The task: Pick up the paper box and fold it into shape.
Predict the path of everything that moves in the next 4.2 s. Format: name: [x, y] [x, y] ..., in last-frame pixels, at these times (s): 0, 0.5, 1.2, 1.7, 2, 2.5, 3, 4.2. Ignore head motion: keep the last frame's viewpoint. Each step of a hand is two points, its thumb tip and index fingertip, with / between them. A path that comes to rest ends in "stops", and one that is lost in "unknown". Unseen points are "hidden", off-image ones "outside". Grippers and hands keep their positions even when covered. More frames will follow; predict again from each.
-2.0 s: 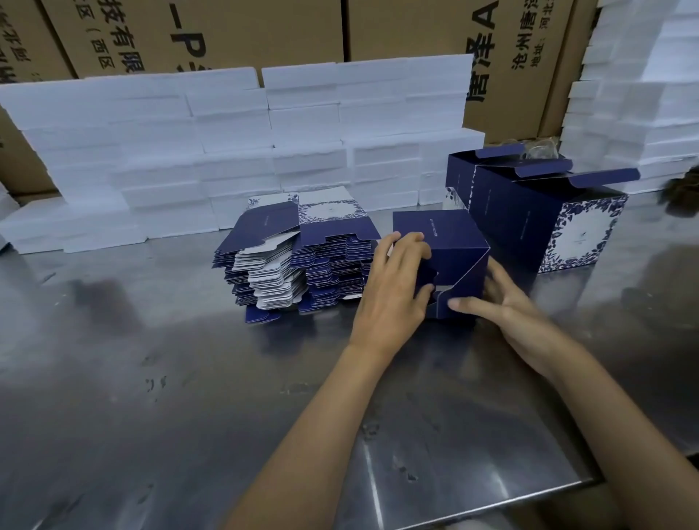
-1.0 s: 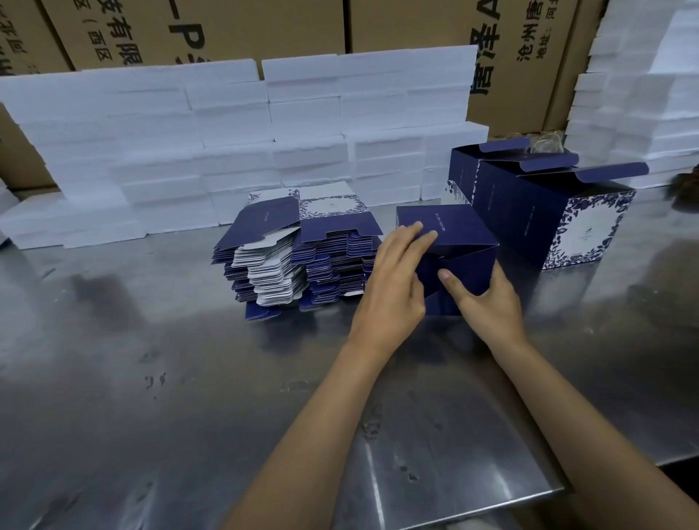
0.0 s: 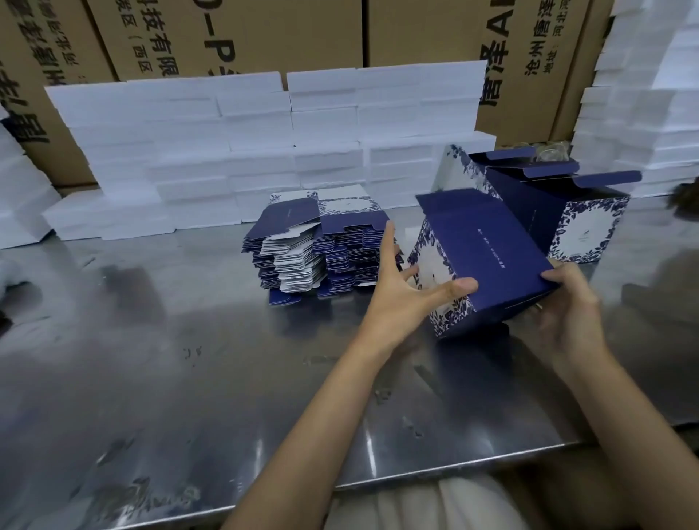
navy floral paper box: [481, 260] [429, 293] [373, 306] [372, 305] [371, 303] [370, 303] [373, 303] [376, 305]
left hand: [476, 285]/[396, 221] [421, 283]/[357, 219] [325, 271]/[336, 258] [326, 257]/[330, 258] [324, 251]/[328, 249] [325, 238]/[316, 248] [349, 243]/[345, 239] [349, 256]/[350, 249]
right hand: [538, 278]/[523, 264] [460, 273]/[446, 258] [383, 269]/[392, 247] [390, 271]/[390, 258] [387, 272]/[389, 257] [387, 272]/[390, 256] [414, 221]/[393, 238] [395, 234]/[419, 250]

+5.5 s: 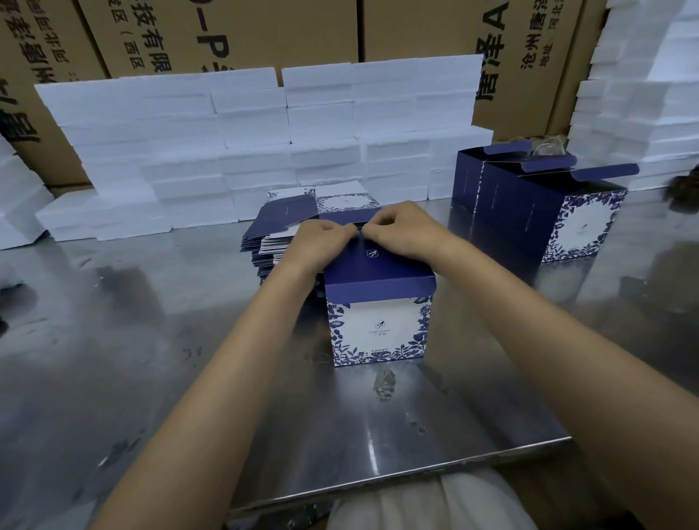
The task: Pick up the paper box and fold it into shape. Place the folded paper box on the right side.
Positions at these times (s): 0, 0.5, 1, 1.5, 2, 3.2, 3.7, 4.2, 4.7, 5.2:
navy floral paper box: [378, 299] [378, 300] [378, 299] [375, 302] [368, 292] [458, 275] [455, 206] [445, 181] [443, 177] [428, 169]
left hand: [357, 229]/[357, 239] [348, 226]/[345, 239] [340, 224]/[339, 236] [378, 280]/[372, 269] [371, 277]/[369, 265] [455, 264]/[452, 246] [445, 197]/[451, 195] [439, 173]/[441, 168] [439, 175]/[441, 161] [287, 216]/[255, 226]
right hand: [362, 228]/[362, 237] [378, 228]/[375, 235] [384, 221]/[392, 238] [360, 223]/[366, 228] [378, 277]/[380, 266] [466, 269]/[463, 255] [448, 231]/[461, 187] [446, 210]/[451, 162] [419, 210]/[429, 193] [370, 208]/[375, 219]

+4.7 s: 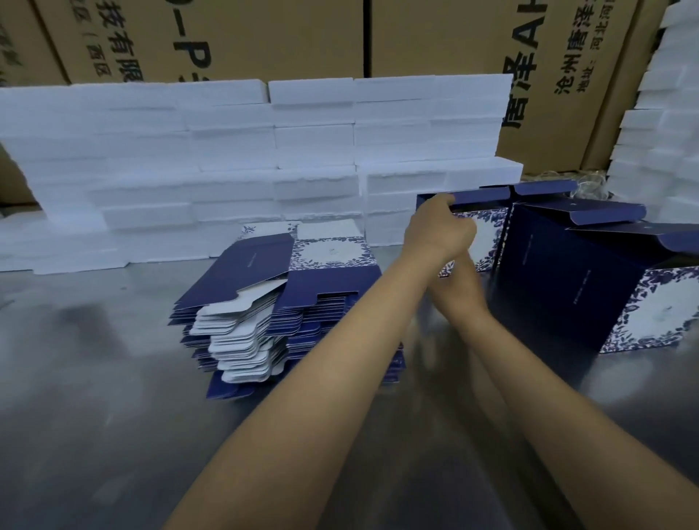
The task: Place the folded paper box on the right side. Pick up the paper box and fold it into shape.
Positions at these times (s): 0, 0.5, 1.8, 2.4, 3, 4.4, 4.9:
navy floral paper box: [464, 232] [419, 226] stops
navy floral paper box: [288, 262] [288, 262] [326, 177] [289, 235] [298, 230] [319, 254] [305, 239]
left hand: [458, 226]/[461, 204] [241, 273]/[203, 280] [327, 240]/[291, 154] [217, 229]/[227, 231] [207, 204]/[221, 200] [203, 197]/[229, 219] [191, 195]/[221, 219]
right hand: [428, 265]/[442, 241] [359, 266]/[365, 284] [343, 135]/[318, 165] [342, 238]/[329, 246] [374, 243]/[357, 247] [395, 206]/[370, 216] [379, 218]/[364, 230]

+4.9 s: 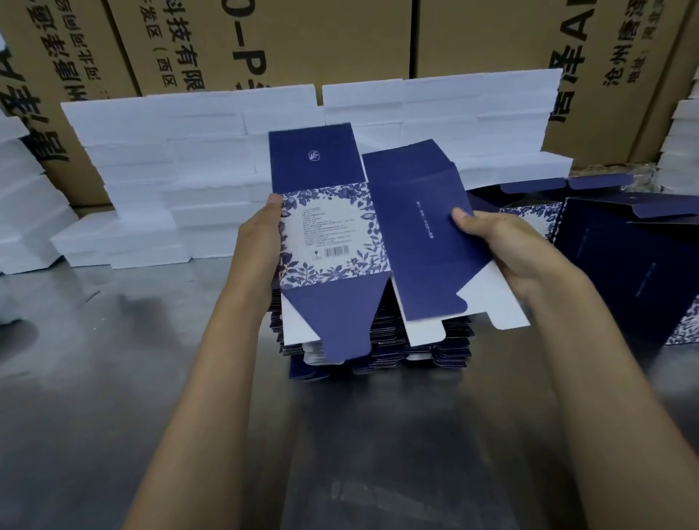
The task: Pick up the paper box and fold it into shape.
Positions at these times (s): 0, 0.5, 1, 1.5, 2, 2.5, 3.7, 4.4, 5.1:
navy floral paper box: [378, 234] [375, 213] [386, 226] [372, 234] [357, 234] [356, 235] [356, 235] [360, 235] [361, 237]
left hand: [281, 195]/[305, 215] [285, 210]/[299, 227] [388, 234]/[379, 188] [352, 186]/[356, 189] [342, 209]/[345, 193] [335, 215]/[346, 197] [330, 216]/[346, 199] [339, 220]/[350, 196] [358, 230]/[353, 193]
right hand: [451, 213]/[434, 225] [450, 223]/[437, 228] [462, 176]/[424, 209] [389, 211]/[396, 193] [371, 243]/[389, 216] [382, 285]/[420, 283] [384, 246]/[416, 265] [391, 205]/[414, 218] [372, 219]/[379, 196]

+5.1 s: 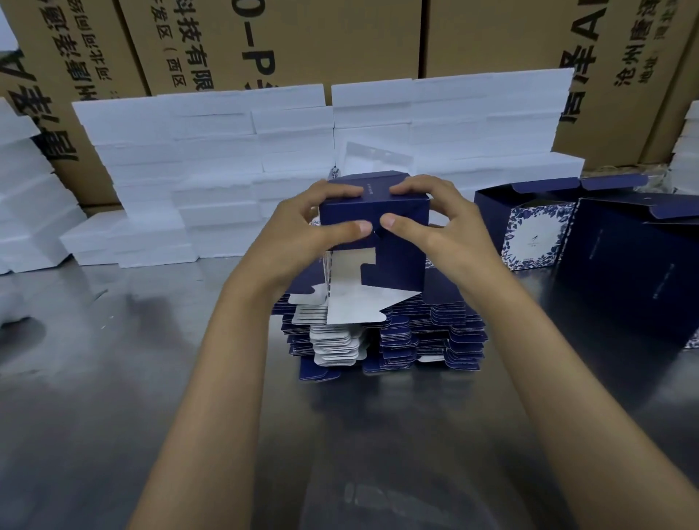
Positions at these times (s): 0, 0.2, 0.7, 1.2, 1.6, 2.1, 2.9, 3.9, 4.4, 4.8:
navy floral paper box: [375, 236] [377, 236] [381, 236] [385, 234] [359, 184] [384, 156] [366, 232] [383, 235] stops
left hand: [372, 228]/[366, 190] [378, 216]/[376, 193] [376, 210]/[379, 194] [360, 216]/[362, 195] [301, 192]/[293, 167] [346, 209]/[324, 155] [283, 219]/[282, 251] [378, 213]/[375, 197] [381, 213]/[386, 197] [363, 212]/[363, 192]
right hand: [385, 218]/[392, 194] [384, 213]/[385, 193] [387, 211]/[388, 195] [397, 208]/[398, 192] [421, 205]/[428, 182] [448, 143]/[435, 117] [390, 204]/[380, 194] [392, 209]/[388, 196] [403, 212]/[401, 195] [411, 213]/[407, 196]

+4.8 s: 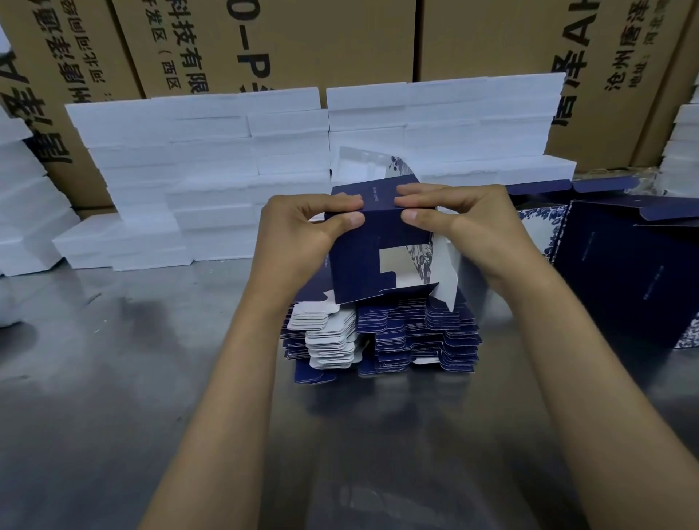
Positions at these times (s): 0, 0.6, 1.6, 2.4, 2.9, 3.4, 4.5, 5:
navy floral paper box: [382, 238] [382, 229] [384, 229] [385, 226] [384, 214] [432, 357] [410, 453] [385, 441]
left hand: [357, 215]/[358, 195] [394, 264]/[378, 230] [369, 261]/[340, 179] [338, 187]/[357, 196] [313, 172]/[311, 185] [387, 395]/[357, 302] [324, 392]/[366, 383] [312, 354]/[327, 359]
right hand: [405, 216]/[401, 198] [448, 191]/[432, 173] [400, 232]/[403, 213] [430, 174]/[404, 198] [467, 230]/[459, 241] [498, 343]/[459, 315] [432, 399]/[431, 305] [414, 389]/[416, 302]

